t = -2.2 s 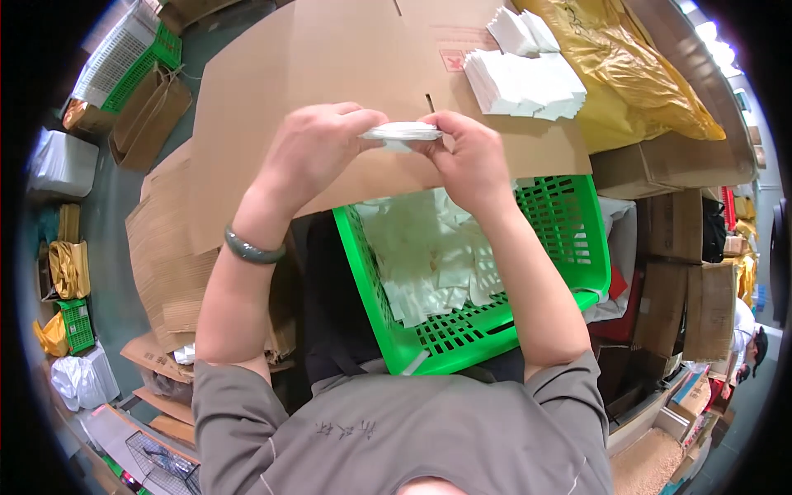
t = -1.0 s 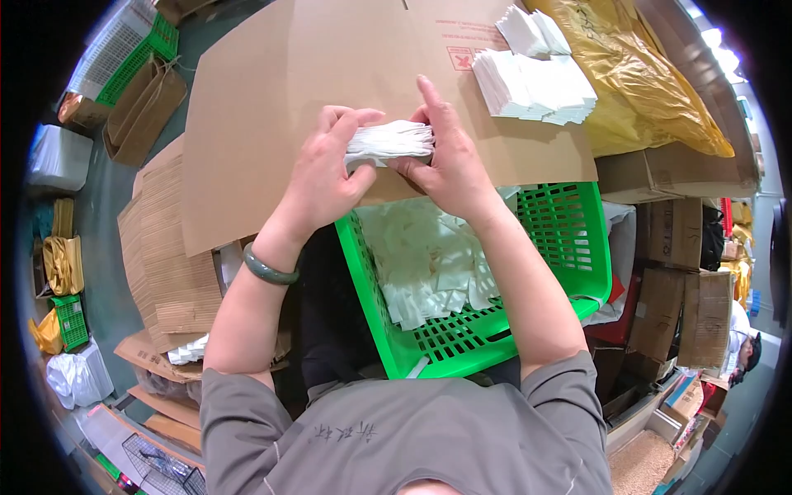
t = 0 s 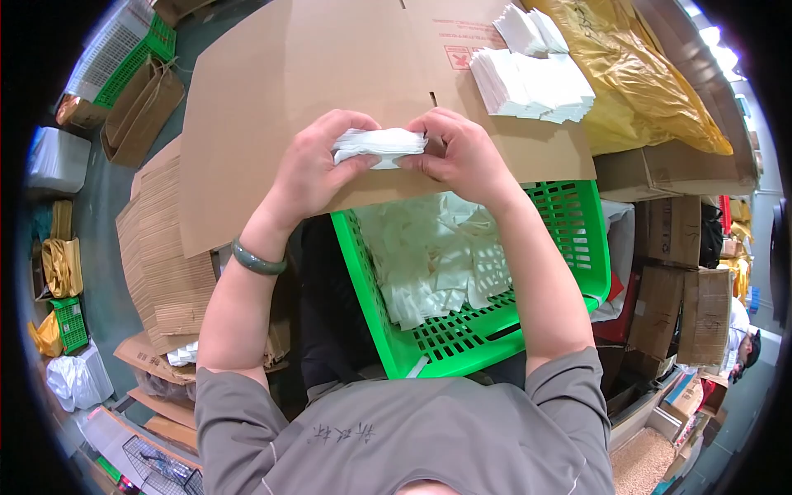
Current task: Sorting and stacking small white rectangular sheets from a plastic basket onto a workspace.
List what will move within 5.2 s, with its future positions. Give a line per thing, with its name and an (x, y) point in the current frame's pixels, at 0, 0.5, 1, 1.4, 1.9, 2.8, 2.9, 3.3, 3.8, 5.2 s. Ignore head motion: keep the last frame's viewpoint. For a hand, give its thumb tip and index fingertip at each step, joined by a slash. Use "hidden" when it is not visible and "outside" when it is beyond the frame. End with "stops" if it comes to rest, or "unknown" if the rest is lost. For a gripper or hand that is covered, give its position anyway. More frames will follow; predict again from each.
stack of white sheets: (380, 146) (408, 219) (419, 245) (414, 251) (404, 256) (392, 254) (405, 256) (406, 261) (403, 258) (416, 260)
left hand: (372, 162)/(374, 127) (421, 295)/(442, 185) (446, 264)/(457, 232) (425, 241)/(446, 234) (401, 228)/(422, 237) (368, 211)/(416, 236) (379, 207)/(425, 242) (384, 217)/(423, 251) (387, 216)/(422, 243) (436, 234)/(445, 254)
right hand: (413, 166)/(411, 131) (442, 261)/(422, 243) (442, 278)/(427, 267) (437, 282)/(425, 279) (439, 307)/(453, 286) (459, 283)/(463, 265) (487, 256)/(490, 240) (486, 264)/(479, 237) (482, 265)/(478, 246) (503, 261)/(499, 240)

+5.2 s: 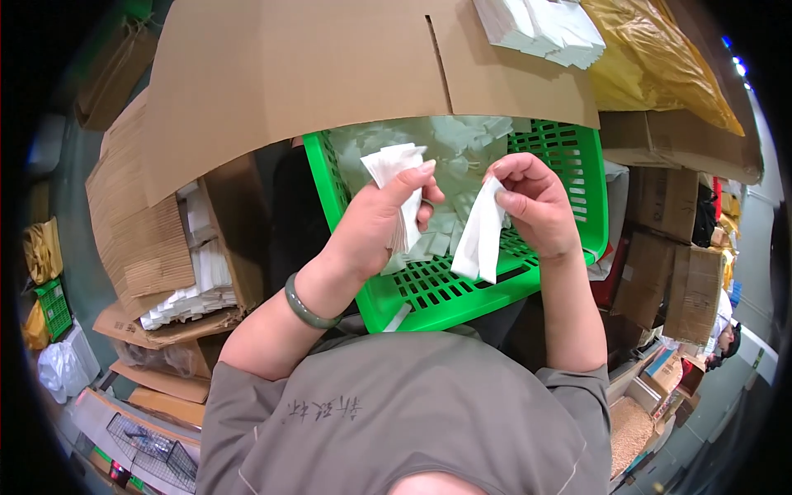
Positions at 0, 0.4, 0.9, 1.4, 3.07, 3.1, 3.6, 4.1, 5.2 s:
stack of white sheets: (398, 192) (400, 196) (385, 183) (388, 185) (387, 187) (386, 187) (392, 185) stops
white rectangular sheet: (480, 230) (530, 125) hidden hidden hidden hidden hidden hidden hidden
white rectangular sheet: hidden hidden hidden hidden (405, 158) (405, 158) (448, 201) (460, 209) (473, 170)
left hand: (422, 162)/(432, 186) (391, 143)/(429, 170) (387, 157)/(413, 164) (378, 147)/(419, 155) (372, 146)/(416, 152) (370, 146)/(413, 151) (374, 138)/(428, 148) (391, 160)/(426, 157) (391, 162)/(431, 155)
right hand: (498, 199)/(494, 175) (508, 194)/(521, 184) (424, 232)/(426, 223) (459, 185)/(460, 175) (438, 220)/(432, 208) (436, 225)/(427, 211) (462, 206)/(457, 187) (483, 219)/(464, 202) (486, 195)/(505, 174)

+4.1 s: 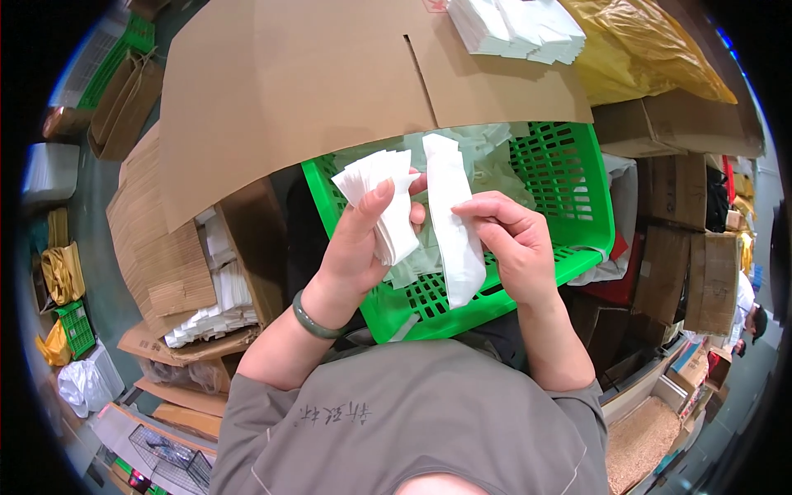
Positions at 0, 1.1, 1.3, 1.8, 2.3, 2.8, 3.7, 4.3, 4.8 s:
stack of white sheets: (385, 204) (388, 204) (388, 200) (385, 199) (414, 227) (426, 234) (428, 224) (433, 234) (396, 203)
white rectangular sheet: (453, 219) (462, 180) (449, 191) hidden hidden hidden hidden hidden hidden
left hand: (380, 178)/(417, 172) (381, 180)/(421, 169) (362, 168)/(412, 167) (396, 201)/(420, 172) (454, 257)/(459, 207) (430, 250)/(464, 220) (435, 208)/(464, 211) (449, 228)/(472, 227) (397, 169)/(422, 181)
right hand: (479, 227)/(457, 212) (478, 202)/(495, 180) (466, 214)/(468, 210) (410, 237)/(410, 215) (448, 232)/(450, 212) (460, 229)/(474, 219) (488, 219)/(493, 206) (460, 229)/(452, 214) (435, 230)/(447, 226)

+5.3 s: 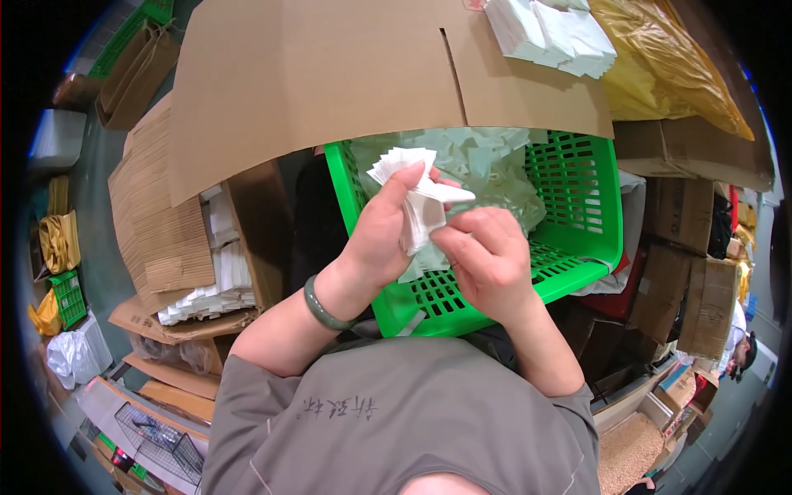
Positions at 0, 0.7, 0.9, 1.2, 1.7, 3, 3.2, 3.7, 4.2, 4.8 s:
stack of white sheets: (416, 196) (410, 189) (410, 189) (406, 189) (414, 195) (395, 189) (403, 189) (437, 215) (425, 206) (429, 208)
white rectangular sheet: hidden hidden hidden hidden hidden hidden (494, 168) (519, 171) (497, 222) (487, 222)
left hand: (410, 163)/(438, 174) (402, 155)/(434, 168) (401, 154)/(434, 168) (403, 160)/(429, 172) (413, 162)/(442, 174) (403, 185)/(425, 161) (416, 187)/(433, 159) (462, 237)/(470, 208) (431, 198)/(463, 188) (443, 207)/(469, 195)
right hand: (450, 244)/(447, 235) (462, 223)/(450, 209) (458, 225)/(448, 209) (447, 237)/(438, 221) (470, 228)/(452, 188) (484, 169)/(492, 170) (500, 173)/(494, 174) (523, 184)/(512, 170) (518, 205)/(496, 182) (495, 204)/(492, 185)

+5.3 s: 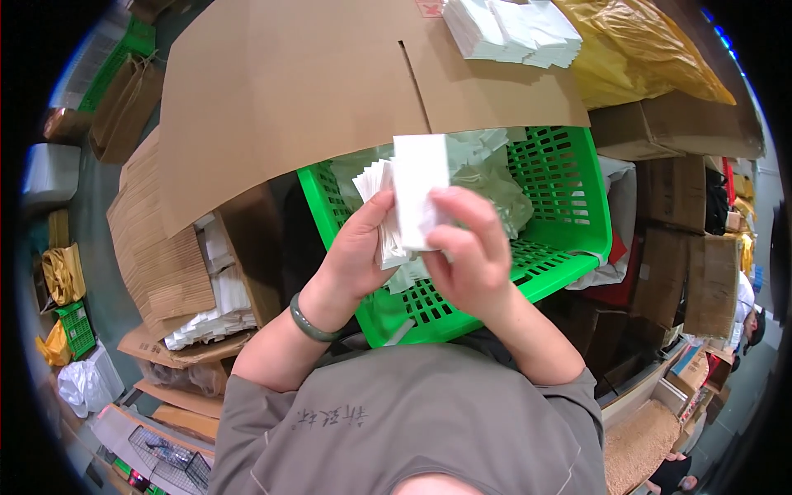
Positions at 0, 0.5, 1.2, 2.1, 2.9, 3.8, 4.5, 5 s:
stack of white sheets: (382, 208) (396, 218) (399, 212) (392, 213) (391, 212) (408, 241) (389, 213) (352, 199)
white rectangular sheet: (422, 192) (422, 219) (439, 206) hidden hidden hidden hidden hidden
left hand: (386, 182)/(422, 181) (392, 190)/(430, 183) (393, 181)/(434, 177) (401, 198)/(424, 177) (375, 178)/(429, 183) (393, 210)/(453, 219) (372, 180)/(430, 187) (348, 174)/(373, 179)
right hand: (429, 236)/(445, 232) (451, 188)/(443, 173) (488, 174)/(471, 170) (415, 181)/(433, 165) (431, 205)/(423, 183) (430, 222)/(440, 210) (399, 220)/(400, 196) (383, 330)/(378, 280)

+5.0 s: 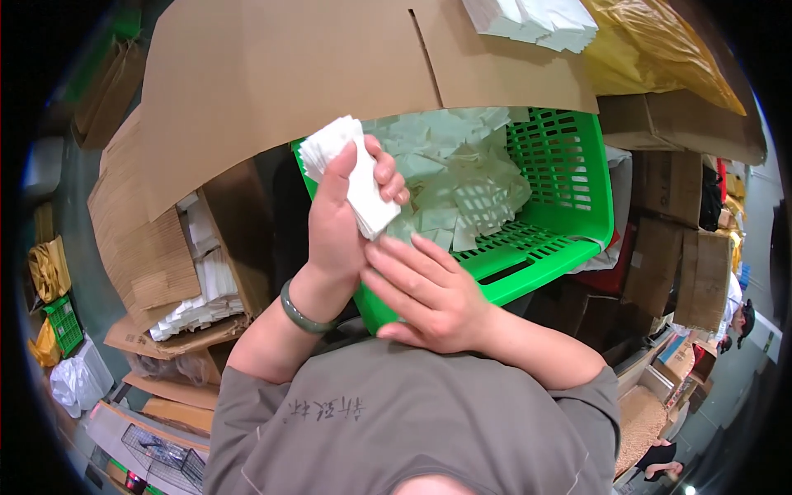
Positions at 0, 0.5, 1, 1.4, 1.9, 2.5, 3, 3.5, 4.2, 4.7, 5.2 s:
stack of white sheets: (353, 176) (355, 176) (359, 171) (377, 177) (427, 216) (367, 181) (366, 174) (385, 177) (360, 167) (380, 176) (398, 192)
white rectangular sheet: hidden hidden (448, 145) (467, 166) (447, 236) hidden hidden hidden hidden hidden hidden
white rectangular sheet: hidden hidden hidden hidden hidden hidden (439, 180) (485, 166) hidden hidden hidden
white rectangular sheet: hidden hidden hidden hidden hidden hidden hidden hidden hidden (478, 164) (466, 223)
left hand: (349, 147)/(376, 154) (348, 151)/(372, 157) (364, 149)/(383, 150) (401, 159)/(411, 160) (449, 196)/(475, 201) (343, 188)/(392, 149) (367, 168)/(395, 139) (391, 161)/(417, 153) (333, 157)/(375, 131) (397, 168)/(414, 146) (410, 191)/(443, 159)
right hand: (385, 318)/(380, 264) (430, 178)/(433, 160) (459, 165)/(460, 163) (484, 191)/(474, 188) (477, 213)/(467, 201) (446, 218)/(442, 205) (448, 186)/(453, 177) (503, 147)/(500, 136) (424, 184)/(430, 166) (479, 166)/(476, 161) (496, 239)/(471, 197)

